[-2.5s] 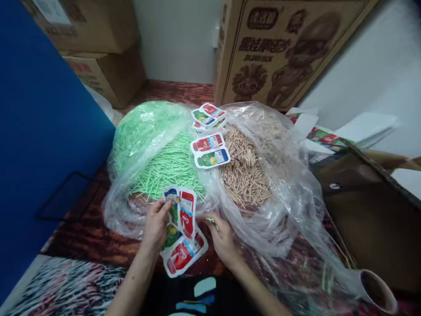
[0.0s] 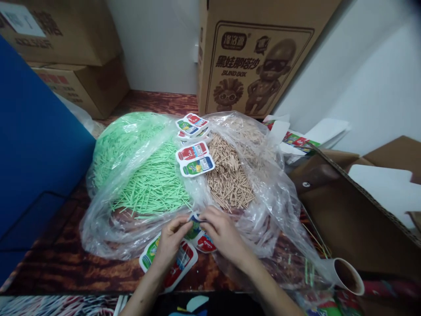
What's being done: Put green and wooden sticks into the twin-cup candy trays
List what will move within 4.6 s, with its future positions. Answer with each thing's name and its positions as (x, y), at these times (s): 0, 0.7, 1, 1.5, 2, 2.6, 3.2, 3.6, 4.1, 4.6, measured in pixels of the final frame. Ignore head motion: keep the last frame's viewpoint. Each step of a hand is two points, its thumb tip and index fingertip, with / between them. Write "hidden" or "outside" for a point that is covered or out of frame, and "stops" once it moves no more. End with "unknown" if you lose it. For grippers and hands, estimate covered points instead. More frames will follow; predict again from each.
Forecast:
twin-bottle printed candy pouch: (199, 233) (202, 241) (206, 240) (200, 238) (197, 240) (197, 237) (201, 237) (226, 210) (212, 195) (186, 216)
bunch of wooden-colored sticks: hidden hidden hidden hidden hidden (244, 192) (238, 198) (237, 201) (236, 207) (235, 207)
left hand: (191, 225)/(192, 223) (204, 244)/(204, 234) (207, 235)/(206, 241) (204, 235)/(199, 244) (199, 238)/(195, 243) (199, 237)/(193, 244) (203, 234)/(200, 240) (227, 209)/(227, 211) (216, 193)/(213, 192) (189, 214)/(186, 211)
right hand: (202, 223)/(196, 225) (207, 229)/(213, 241) (214, 223)/(216, 236) (243, 201)/(238, 196) (239, 184)/(236, 187) (240, 189)/(238, 186) (236, 196)/(237, 197) (234, 213)/(229, 214) (237, 204)/(234, 206) (236, 206)/(230, 207)

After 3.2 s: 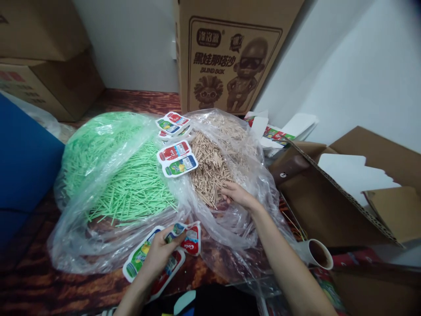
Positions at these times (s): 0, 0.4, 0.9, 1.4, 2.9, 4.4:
twin-bottle printed candy pouch: (185, 237) (209, 207) (195, 194) (169, 218) (172, 231) (175, 227)
bunch of wooden-colored sticks: (222, 193) (221, 197) (220, 202) (219, 203) (206, 209) (182, 213)
left hand: (187, 233)/(184, 240) (209, 206)/(210, 208) (198, 191)/(196, 190) (171, 216)/(169, 212) (172, 230)/(170, 233) (175, 226)/(178, 222)
right hand: (220, 191)/(221, 193) (216, 209)/(212, 210) (221, 199)/(218, 202) (220, 202)/(215, 203) (207, 211)/(196, 207) (186, 217)/(181, 203)

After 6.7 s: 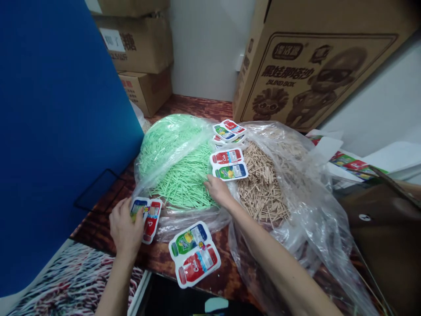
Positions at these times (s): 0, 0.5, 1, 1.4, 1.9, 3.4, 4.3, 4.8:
twin-bottle printed candy pouch: (195, 254) (195, 254) (195, 254) (195, 254) (195, 254) (203, 244) (207, 240) (225, 245)
bunch of green sticks: hidden (199, 177) (206, 179) (216, 174) (235, 216) (234, 238) (250, 217) (235, 207)
left hand: (141, 206)/(133, 197) (188, 178)/(187, 171) (206, 169)/(210, 165) (211, 195)/(209, 186) (201, 189)/(202, 182) (196, 225)/(197, 230) (196, 223)/(200, 220) (214, 222)/(218, 224)
right hand: (206, 183)/(205, 186) (201, 180)/(202, 183) (198, 181)/(194, 182) (211, 175)/(211, 175) (230, 214)/(225, 208) (229, 235)/(222, 237) (246, 214)/(243, 215) (230, 207)/(224, 206)

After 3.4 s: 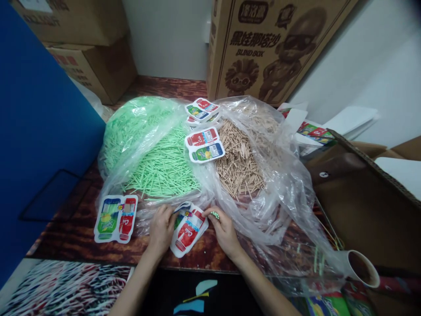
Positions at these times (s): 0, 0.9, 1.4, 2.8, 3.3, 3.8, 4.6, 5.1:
twin-bottle printed candy pouch: (186, 228) (187, 224) (205, 224) (206, 213) (203, 213) (231, 227) (242, 236) (232, 225)
bunch of green sticks: (214, 215) (226, 193) (210, 186) hidden hidden hidden hidden hidden
bunch of wooden-colored sticks: hidden hidden hidden hidden hidden (244, 184) (251, 190) (248, 191)
left hand: (177, 212)/(178, 216) (173, 210)/(178, 206) (192, 204)/(196, 206) (209, 210)/(207, 208) (205, 211)/(204, 209) (228, 225)/(237, 228) (236, 232)/(245, 235) (219, 226)/(235, 228)
right hand: (209, 214)/(203, 217) (223, 191)/(220, 192) (205, 186)/(199, 187) (228, 193)/(224, 205) (239, 179)/(240, 180) (243, 177)/(240, 180) (251, 188)/(245, 188) (245, 190)/(242, 192)

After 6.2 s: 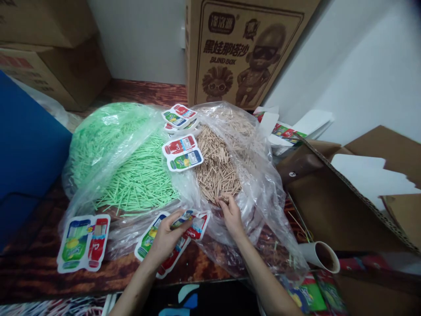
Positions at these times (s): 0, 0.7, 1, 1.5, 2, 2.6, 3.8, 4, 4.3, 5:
twin-bottle printed candy pouch: (190, 225) (180, 224) (180, 224) (182, 224) (182, 224) (177, 217) (90, 240) (87, 242) (83, 241) (76, 247)
bunch of wooden-colored sticks: (224, 200) (206, 212) (205, 213) (210, 208) (199, 203) (182, 211) hidden hidden hidden hidden
bunch of green sticks: hidden hidden hidden hidden hidden hidden hidden hidden (145, 191) (145, 210)
left hand: (192, 221)/(193, 217) (181, 224)/(182, 221) (181, 223)/(182, 222) (184, 224)/(185, 222) (183, 222)/(184, 221) (175, 218)/(176, 220) (69, 239)/(59, 233) (66, 241)/(53, 234) (71, 236)/(59, 228) (139, 197)/(151, 195)
right hand: (219, 201)/(217, 201) (202, 211)/(194, 212) (200, 212)/(192, 213) (205, 207)/(199, 208) (200, 192)/(201, 192) (190, 208)/(185, 196) (137, 209)/(137, 207) (140, 207)/(140, 203) (144, 193)/(144, 196) (142, 219)/(146, 220)

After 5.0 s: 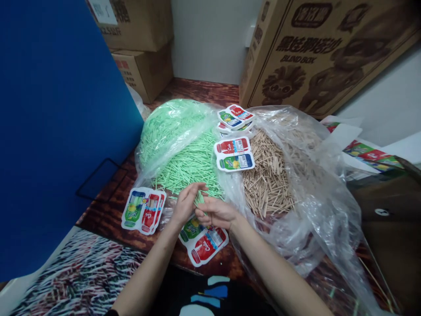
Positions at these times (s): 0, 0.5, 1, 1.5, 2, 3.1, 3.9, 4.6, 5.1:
twin-bottle printed candy pouch: (203, 240) (203, 240) (203, 240) (203, 240) (203, 240) (204, 239) (205, 223) (197, 219) (196, 208)
bunch of green sticks: (199, 199) (194, 182) (203, 187) (209, 208) (249, 228) (235, 226) (235, 223) stops
right hand: (198, 207)/(198, 208) (194, 183)/(193, 184) (200, 184)/(199, 188) (204, 207)/(203, 207) (241, 224)/(240, 224) (229, 222)/(224, 227) (229, 222)/(224, 225) stops

